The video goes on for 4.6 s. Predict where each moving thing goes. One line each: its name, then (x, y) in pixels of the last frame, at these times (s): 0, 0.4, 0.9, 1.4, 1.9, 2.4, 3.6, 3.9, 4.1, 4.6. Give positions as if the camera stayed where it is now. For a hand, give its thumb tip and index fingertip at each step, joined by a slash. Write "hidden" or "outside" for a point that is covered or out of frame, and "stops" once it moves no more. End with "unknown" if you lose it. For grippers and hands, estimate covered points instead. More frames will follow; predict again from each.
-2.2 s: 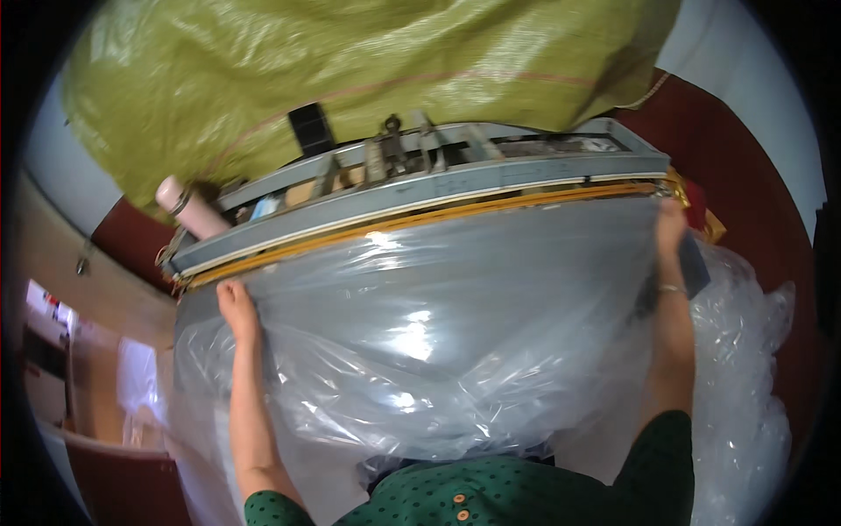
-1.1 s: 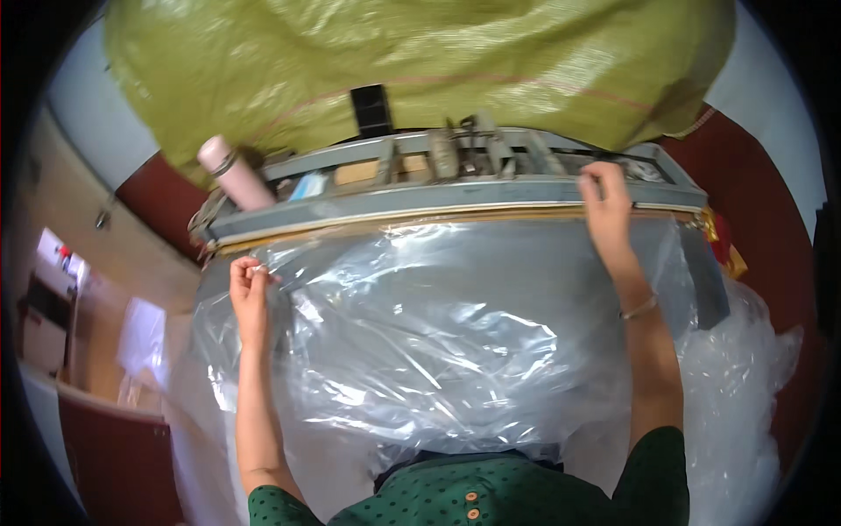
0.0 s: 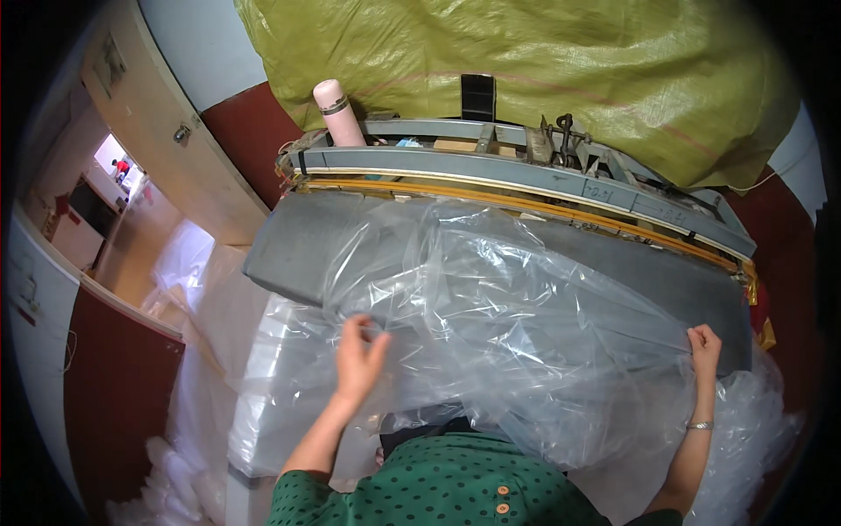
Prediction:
large clear plastic bag: (493, 322) (495, 328) (480, 332) (498, 330) (498, 334) (506, 340) (525, 330) (521, 316) (515, 316) (509, 322)
left hand: (386, 337)/(368, 321) (448, 369)/(452, 363) (281, 306)/(281, 304) (385, 240)/(383, 215) (394, 255)/(384, 230) (424, 287)/(416, 245) (353, 193)/(352, 198) (346, 184)/(347, 191) (344, 186)/(344, 192) (351, 219)/(341, 213)
right hand: (692, 331)/(695, 338) (689, 324)/(692, 333) (700, 333)/(702, 343) (702, 333)/(704, 343) (701, 331)/(703, 340) (715, 376)/(717, 383) (708, 275)/(708, 280) (694, 247)/(694, 252) (693, 251)/(694, 258) (696, 258)/(696, 258)

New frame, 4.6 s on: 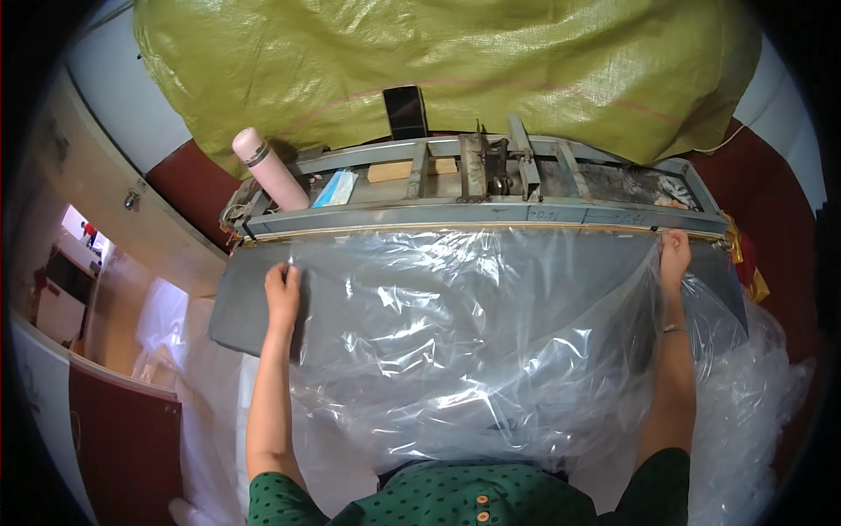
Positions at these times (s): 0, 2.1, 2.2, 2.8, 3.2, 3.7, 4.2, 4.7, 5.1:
large clear plastic bag: hidden (429, 358) (429, 357) (480, 367) (515, 372) (429, 369) (376, 373) (310, 410) (248, 454)
left hand: (295, 271)/(285, 266) (276, 304)/(257, 282) (273, 299)/(254, 276) (280, 256)/(286, 228) (564, 466)/(581, 437) (296, 433)/(301, 436) (258, 381)/(255, 370) (208, 469)/(208, 466) (188, 458)/(185, 455)
right hand: (665, 233)/(666, 233) (732, 290)/(735, 286) (735, 291)/(739, 287) (728, 289)/(734, 289) (727, 284)/(729, 289) (744, 266)/(750, 268) (727, 226)/(728, 229) (599, 189)/(602, 190) (290, 399)/(270, 371)

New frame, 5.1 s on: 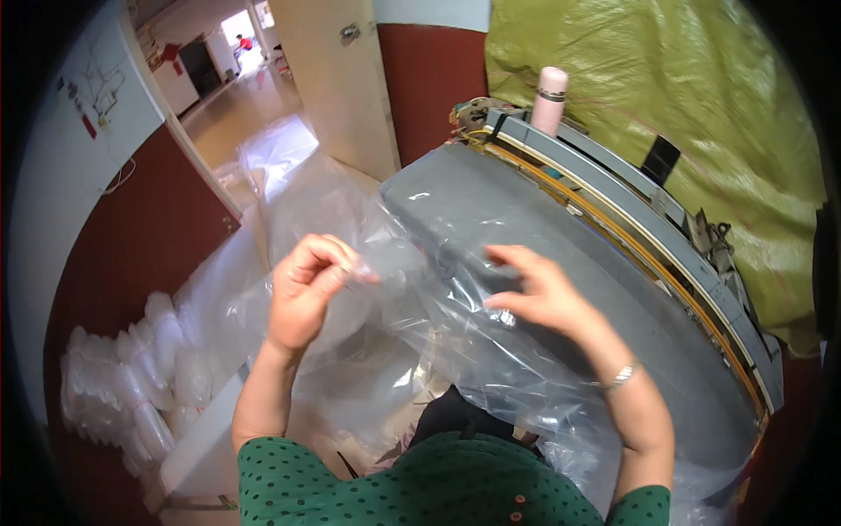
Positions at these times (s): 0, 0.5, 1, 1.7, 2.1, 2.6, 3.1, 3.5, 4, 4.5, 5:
large clear plastic bag: (447, 316) (506, 361) (555, 357) (466, 225) (533, 343) (613, 406) (643, 424) (657, 438) (649, 444) (589, 409) (564, 405)
left hand: (345, 269)/(344, 264) (475, 315)/(492, 279) (380, 206)/(399, 167) (194, 313)/(188, 298) (271, 342)/(275, 332) (663, 362)/(674, 336) (698, 376)/(691, 373) (616, 377)/(616, 378) (548, 385)/(554, 370) (392, 248)/(389, 246) (494, 304)/(500, 268)
right hand: (497, 295)/(497, 259) (578, 294)/(567, 287) (711, 320)/(702, 315) (654, 291)/(648, 292) (670, 409)/(669, 408) (666, 459)/(671, 453) (700, 407)/(714, 393) (734, 434)/(732, 438) (738, 454)/(737, 459) stops

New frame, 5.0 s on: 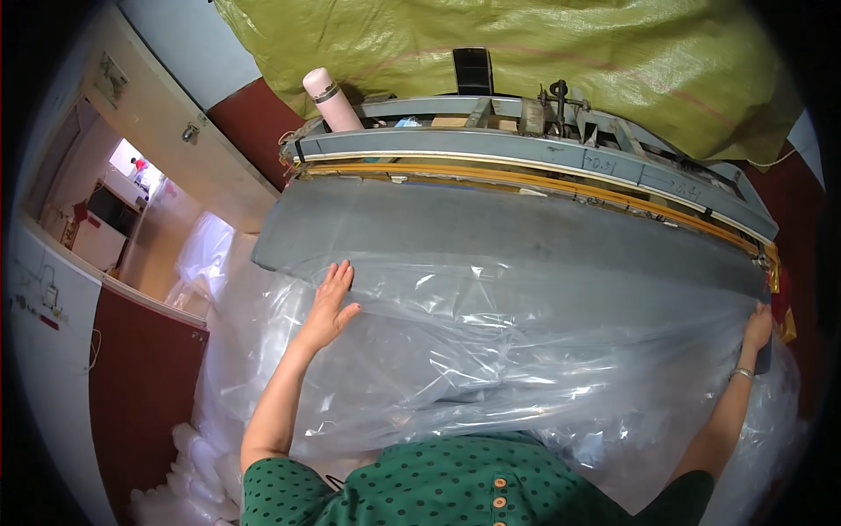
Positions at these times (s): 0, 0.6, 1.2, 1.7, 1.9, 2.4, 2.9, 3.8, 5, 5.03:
large clear plastic bag: (493, 362) (498, 351) (544, 316) (540, 292) (543, 288) (539, 293) (463, 302) (492, 327) stops
left hand: (362, 306)/(352, 272) (386, 262)/(370, 233) (325, 173)/(331, 184) (348, 165)/(349, 174) (350, 167)/(349, 173) (342, 173)/(339, 173) (303, 207)/(297, 205) (382, 273)/(378, 261) (380, 265)/(372, 224) (387, 272)/(382, 231)
right hand: (762, 304)/(762, 310) (772, 313)/(772, 315) (779, 282)/(778, 286) (741, 243)/(740, 249) (740, 243)/(740, 249) (742, 249)/(744, 248) (558, 211)/(567, 202) (720, 309)/(724, 319) stops

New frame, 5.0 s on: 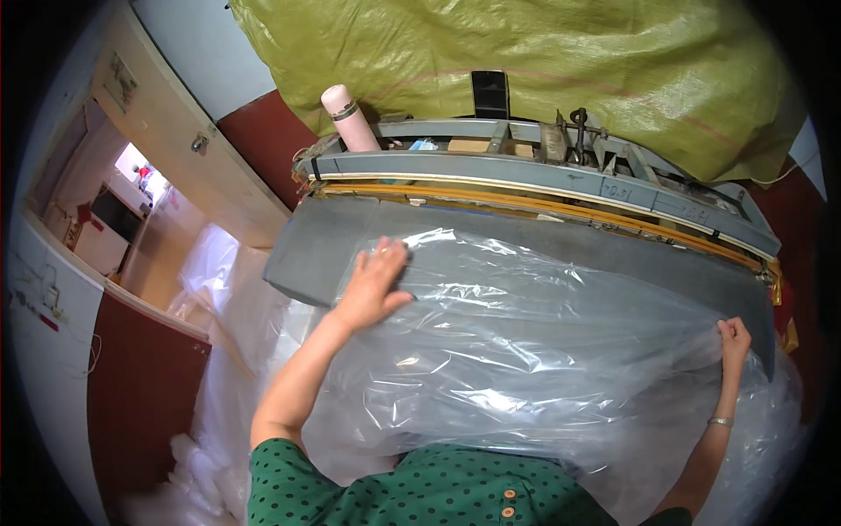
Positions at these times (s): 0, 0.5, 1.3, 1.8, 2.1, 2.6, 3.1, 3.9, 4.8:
large clear plastic bag: (513, 348) (513, 348) (514, 341) (530, 319) (531, 312) (531, 319) (571, 358) (518, 310) (555, 343)
left hand: (404, 295)/(400, 254) (405, 294)/(400, 260) (380, 222)/(375, 215) (353, 191)/(353, 196) (357, 186)/(356, 193) (349, 190)/(348, 190) (271, 303)/(267, 300) (222, 321)/(223, 316) (528, 180)/(520, 184)
right hand: (723, 322)/(728, 332) (723, 323)/(727, 332) (733, 320)/(733, 328) (720, 253)/(719, 257) (717, 250)/(718, 256) (725, 257)/(726, 256) (773, 378)/(782, 384) (661, 240)/(659, 184) (627, 279)/(627, 254)

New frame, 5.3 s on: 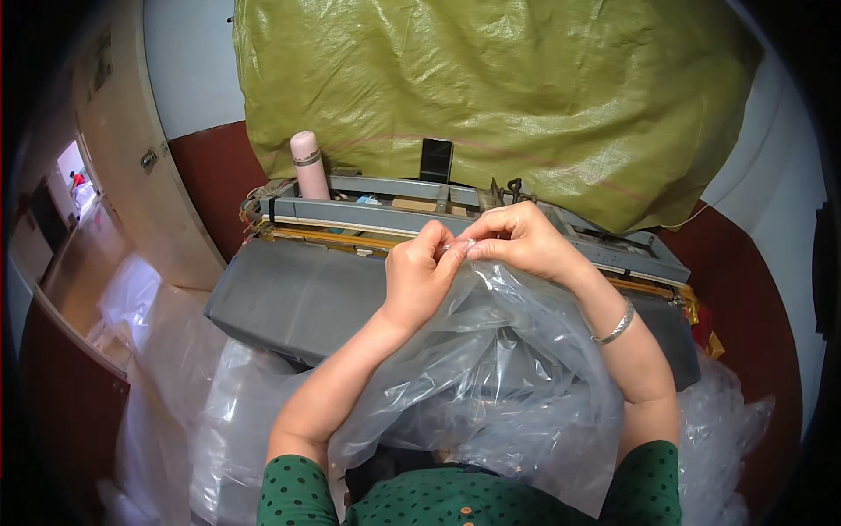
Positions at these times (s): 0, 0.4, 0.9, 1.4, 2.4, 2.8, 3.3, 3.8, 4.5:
large clear plastic bag: (486, 368) (486, 381) (712, 435) hidden hidden hidden hidden hidden hidden
large clear plastic bag: hidden hidden (395, 426) (463, 371) (545, 395) (544, 392) (492, 386) (466, 382) (453, 389)
left hand: (459, 244)/(449, 249) (415, 430)/(425, 431) (205, 397)/(207, 397) (266, 269)/(248, 254) (564, 466)/(564, 456) (435, 410)/(442, 383) (319, 324)/(308, 298) (227, 314)/(230, 307) (339, 328)/(331, 313)
right hand: (473, 251)/(466, 241) (598, 255)/(595, 253) (709, 405)/(709, 410) (691, 347)/(692, 354) stops

